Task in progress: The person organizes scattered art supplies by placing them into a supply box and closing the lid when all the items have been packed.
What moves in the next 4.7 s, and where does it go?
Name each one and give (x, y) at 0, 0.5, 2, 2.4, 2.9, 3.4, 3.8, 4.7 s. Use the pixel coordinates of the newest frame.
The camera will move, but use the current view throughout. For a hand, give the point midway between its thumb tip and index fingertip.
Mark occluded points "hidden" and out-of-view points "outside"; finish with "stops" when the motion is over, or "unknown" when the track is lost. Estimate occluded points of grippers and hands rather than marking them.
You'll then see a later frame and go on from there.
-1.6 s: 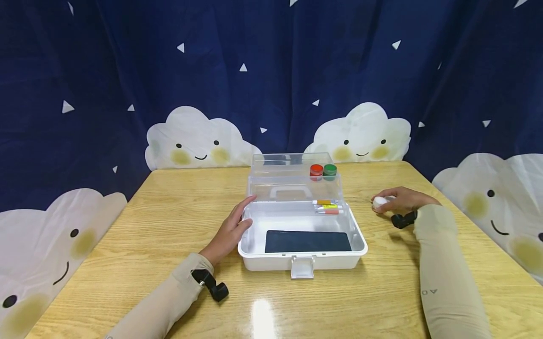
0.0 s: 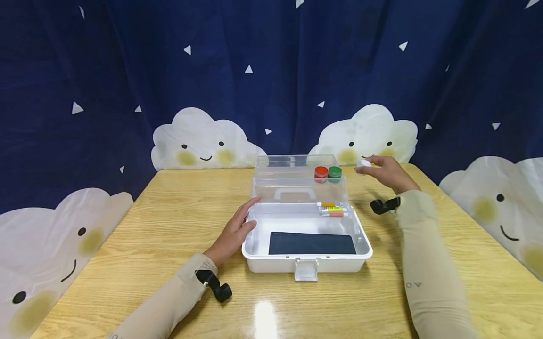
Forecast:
small white paint jar: (364, 165) (359, 156) (324, 159) (315, 164) (308, 169) stops
right hand: (362, 168) (356, 159) (321, 161) (311, 168) (306, 172) stops

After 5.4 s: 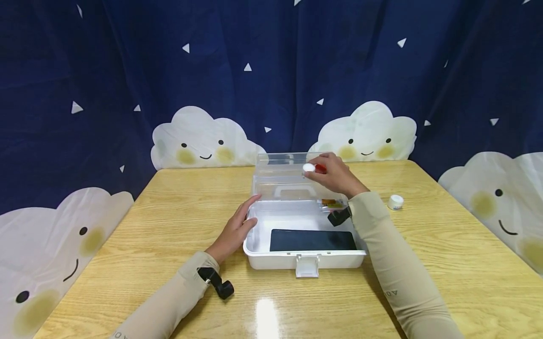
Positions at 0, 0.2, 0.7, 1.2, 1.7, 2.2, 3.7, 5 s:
right hand: (308, 170) (309, 170) (310, 167) (320, 164) (336, 163) (354, 161) (389, 177) (389, 192)

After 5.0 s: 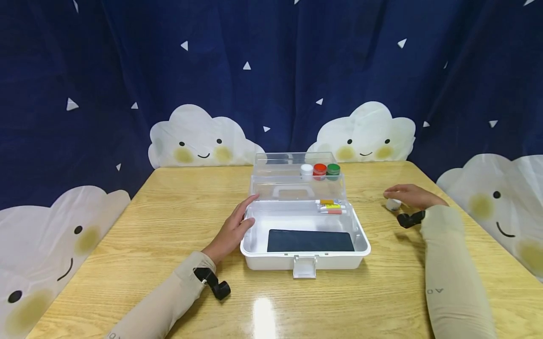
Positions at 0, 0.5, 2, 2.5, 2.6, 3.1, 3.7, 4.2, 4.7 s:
small white paint jar: (393, 202) (393, 202) (392, 201) (390, 196) (389, 194) (384, 186) (380, 176) (375, 169) (367, 165)
right hand: (387, 193) (387, 195) (390, 202) (387, 196) (387, 195) (382, 187) (377, 178) (372, 171) (363, 167)

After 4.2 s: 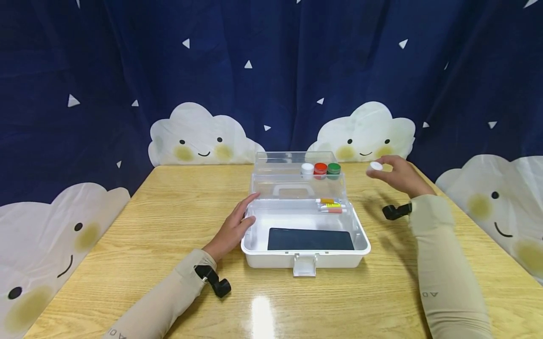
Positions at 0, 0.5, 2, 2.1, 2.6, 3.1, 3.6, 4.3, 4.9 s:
small white paint jar: (375, 169) (367, 164) (341, 160) (339, 160) (327, 154) (310, 150) (300, 151) (295, 157) (294, 160)
right hand: (372, 170) (363, 166) (338, 162) (337, 161) (325, 157) (308, 153) (299, 154) (294, 160) (294, 162)

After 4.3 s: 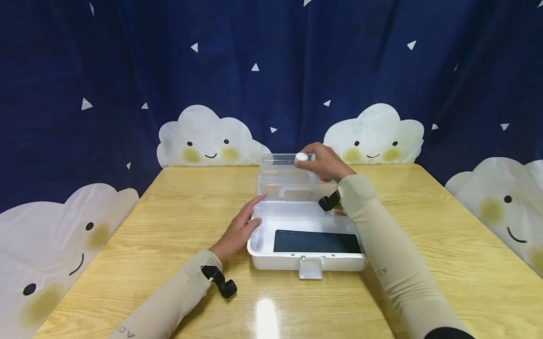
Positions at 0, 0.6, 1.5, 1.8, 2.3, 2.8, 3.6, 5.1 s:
small white paint jar: (301, 159) (300, 162) (296, 168) stops
left hand: (265, 206) (265, 207) (264, 206) (264, 206) (265, 207) (264, 206) (265, 205) (253, 173)
right hand: (300, 162) (300, 164) (295, 169) (295, 170) (294, 170) (294, 170) (299, 160) (357, 159)

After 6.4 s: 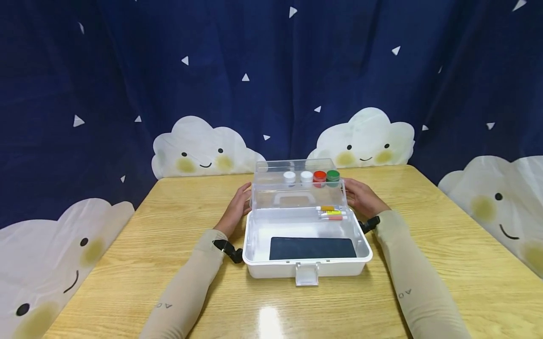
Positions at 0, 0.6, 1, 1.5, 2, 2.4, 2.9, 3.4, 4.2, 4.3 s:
left hand: (252, 187) (255, 189) (257, 195) (259, 196) (259, 196) (259, 194) (258, 193) (257, 190) (255, 186) (255, 185)

